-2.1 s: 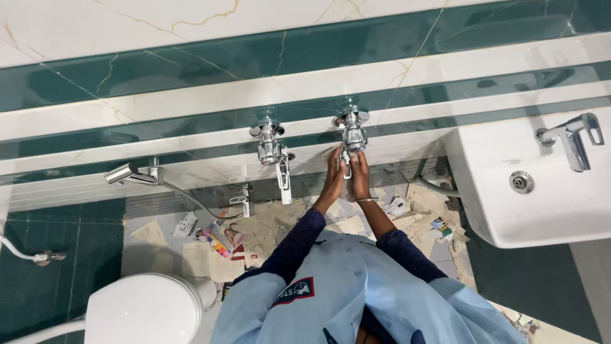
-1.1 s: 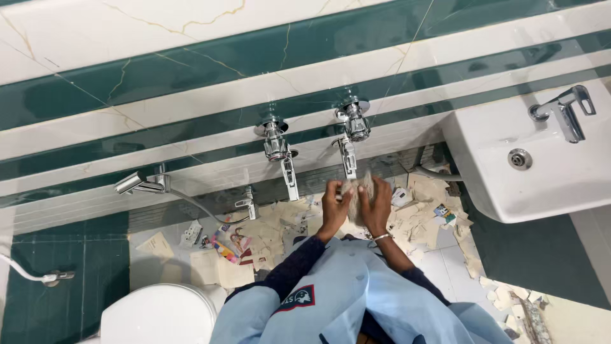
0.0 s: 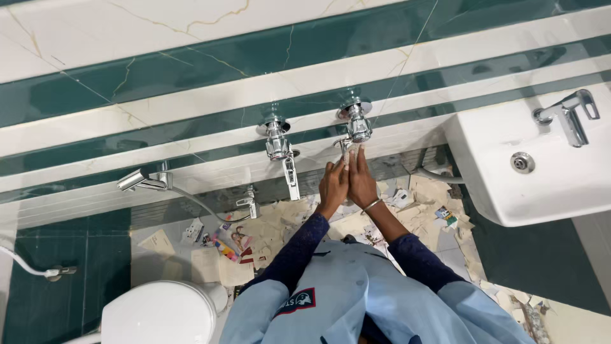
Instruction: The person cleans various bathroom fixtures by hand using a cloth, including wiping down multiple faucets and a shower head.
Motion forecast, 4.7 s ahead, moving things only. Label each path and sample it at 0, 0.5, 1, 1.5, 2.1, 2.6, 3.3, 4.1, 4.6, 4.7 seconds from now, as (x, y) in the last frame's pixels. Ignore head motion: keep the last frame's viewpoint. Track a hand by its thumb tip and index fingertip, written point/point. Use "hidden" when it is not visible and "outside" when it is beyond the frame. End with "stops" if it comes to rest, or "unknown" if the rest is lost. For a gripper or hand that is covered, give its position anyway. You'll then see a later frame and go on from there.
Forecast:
beige woven cleaning cloth: (347, 162) (351, 167) (372, 147) (361, 125) (350, 122) (369, 150) (358, 120) (357, 116) (369, 121) (367, 121)
left hand: (346, 168)/(345, 156) (349, 178)/(342, 172) (363, 166)/(344, 164) (330, 147)/(330, 137) (341, 133)/(328, 116) (365, 150)/(362, 136) (365, 137)/(343, 110) (363, 134)/(342, 115) (326, 132)/(349, 127) (329, 131)/(351, 125)
right hand: (347, 173)/(354, 150) (352, 184)/(358, 162) (371, 158)/(395, 140) (340, 145)/(342, 123) (343, 138)/(357, 108) (378, 141)/(380, 120) (366, 133)/(378, 119) (366, 129)/(370, 112) (341, 145)/(338, 133) (345, 142)/(339, 130)

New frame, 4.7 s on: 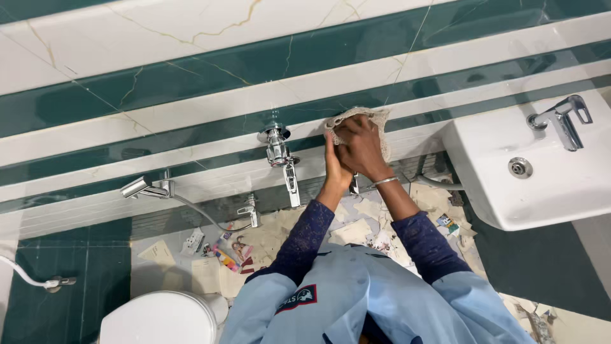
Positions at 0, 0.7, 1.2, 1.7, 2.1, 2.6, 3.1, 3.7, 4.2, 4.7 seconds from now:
beige woven cleaning cloth: (363, 124) (341, 120) (349, 120) (355, 143) (354, 125) (345, 126) (369, 129) (355, 157) (358, 155) (358, 166)
left hand: (327, 135)/(348, 129) (390, 152)/(374, 125) (356, 129)/(345, 117) (364, 159)/(353, 143) (363, 137)/(351, 125) (374, 143)/(378, 127) (356, 160)/(351, 143) (353, 184)/(350, 168) (355, 174)/(352, 157) (358, 173)/(355, 167)
right hand: (342, 144)/(336, 133) (377, 137)/(364, 128) (350, 134)/(357, 120) (357, 159)/(361, 143) (357, 136)/(367, 118) (382, 133)/(365, 128) (357, 154)/(348, 139) (353, 172)/(357, 149) (359, 168)/(371, 148) (362, 168)/(362, 152)

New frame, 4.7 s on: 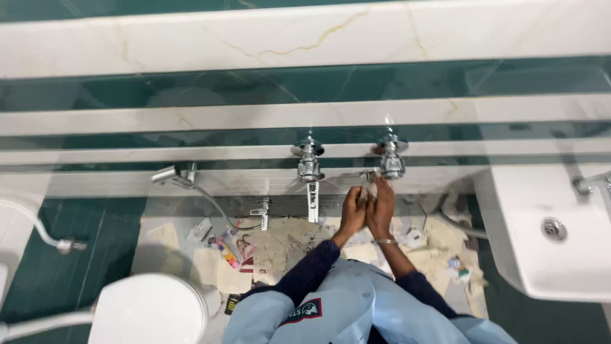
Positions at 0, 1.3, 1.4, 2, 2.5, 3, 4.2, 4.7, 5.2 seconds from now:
beige woven cleaning cloth: (368, 189) (290, 167) (291, 162) (298, 184) (307, 211) (299, 201) (303, 213) stops
left hand: (367, 196)/(365, 189) (283, 182)/(278, 167) (281, 182)/(277, 167) (293, 204)/(292, 201) (298, 192)/(292, 180) (296, 217)/(294, 200) (296, 191)/(293, 178) (290, 185)/(293, 176) (293, 184)/(294, 175)
right hand: (372, 192)/(376, 177) (290, 178)/(298, 160) (290, 178)/(299, 161) (289, 194)/(291, 180) (307, 182)/(306, 178) (306, 206)/(306, 196) (307, 193)/(312, 175) (315, 192)/(310, 178) (315, 192)/(312, 178)

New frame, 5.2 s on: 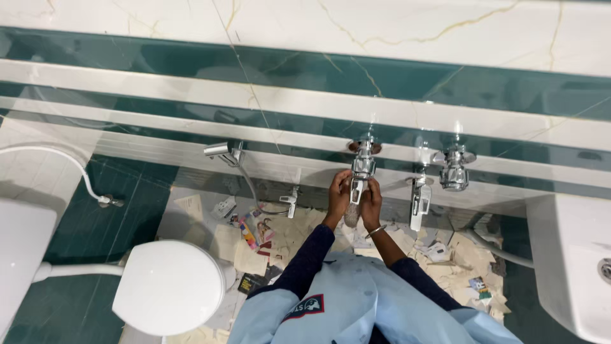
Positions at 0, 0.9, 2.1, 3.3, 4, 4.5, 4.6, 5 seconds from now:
beige woven cleaning cloth: (351, 214) (353, 245) (370, 149) (350, 141) (349, 140) (352, 164) (357, 164) (358, 147)
left hand: (348, 179)/(349, 171) (347, 223)/(338, 215) (339, 163)/(347, 153) (359, 160)/(350, 137) (353, 159)/(347, 138) (351, 183)/(349, 166) (351, 180)/(350, 163) (358, 164)/(358, 147)
right hand: (367, 191)/(367, 177) (359, 226)/(358, 220) (341, 169)/(342, 147) (352, 160)/(364, 136) (354, 161)/(360, 137) (356, 181)/(358, 162) (358, 181)/(362, 161) (366, 165)/(371, 150)

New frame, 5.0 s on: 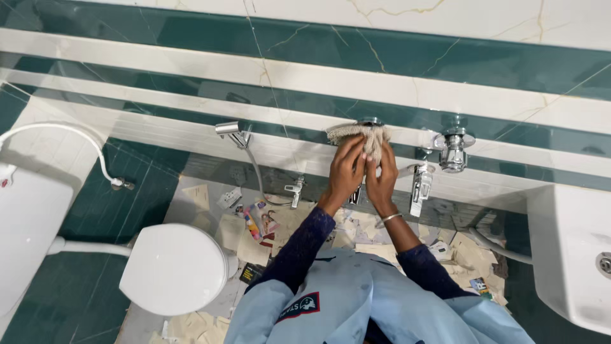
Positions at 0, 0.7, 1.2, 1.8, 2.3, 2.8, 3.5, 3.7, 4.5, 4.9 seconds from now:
beige woven cleaning cloth: (363, 138) (374, 141) (363, 139) (362, 179) (365, 173) (350, 178) (359, 189) (359, 195) (386, 275) (458, 321)
left hand: (362, 155)/(363, 138) (346, 157)/(353, 148) (366, 161)/(370, 141) (358, 196)/(357, 172) (362, 171)/(363, 163) (365, 193)/(365, 169) (357, 210)/(350, 181) (356, 221)/(348, 191) (395, 284)/(393, 265) (446, 329)/(442, 302)
right hand: (371, 156)/(376, 141) (347, 159)/(349, 141) (378, 154)/(379, 140) (358, 191)/(365, 173) (365, 169)/(366, 165) (371, 176)/(362, 169) (366, 184)/(372, 174) (358, 197)/(370, 184) (399, 260)/(400, 252) (492, 327)/(502, 320)

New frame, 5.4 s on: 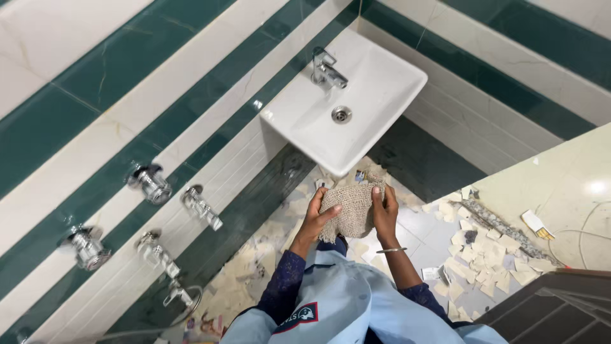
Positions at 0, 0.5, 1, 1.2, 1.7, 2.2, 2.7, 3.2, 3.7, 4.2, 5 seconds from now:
beige woven cleaning cloth: (349, 208) (341, 133) (317, 50) (321, 51) (324, 45) (335, 56) (338, 60) (346, 65) (347, 84) (343, 71) (343, 86)
left hand: (339, 207)/(335, 193) (323, 137)/(324, 136) (322, 65)/(304, 50) (324, 55)/(307, 44) (321, 42)/(310, 38) (337, 56)/(322, 45) (322, 37)/(313, 32) (345, 71)/(333, 58) (324, 63)/(314, 58) (329, 66)/(317, 56) (337, 74)/(324, 66)
right hand: (376, 188)/(374, 185) (366, 111)/(367, 105) (326, 62)/(328, 36) (328, 51)/(327, 31) (321, 37)/(315, 35) (335, 51)/(326, 53) (320, 35)/(313, 41) (347, 65)/(338, 56) (329, 64)/(320, 45) (326, 41)/(316, 50) (332, 63)/(323, 54)

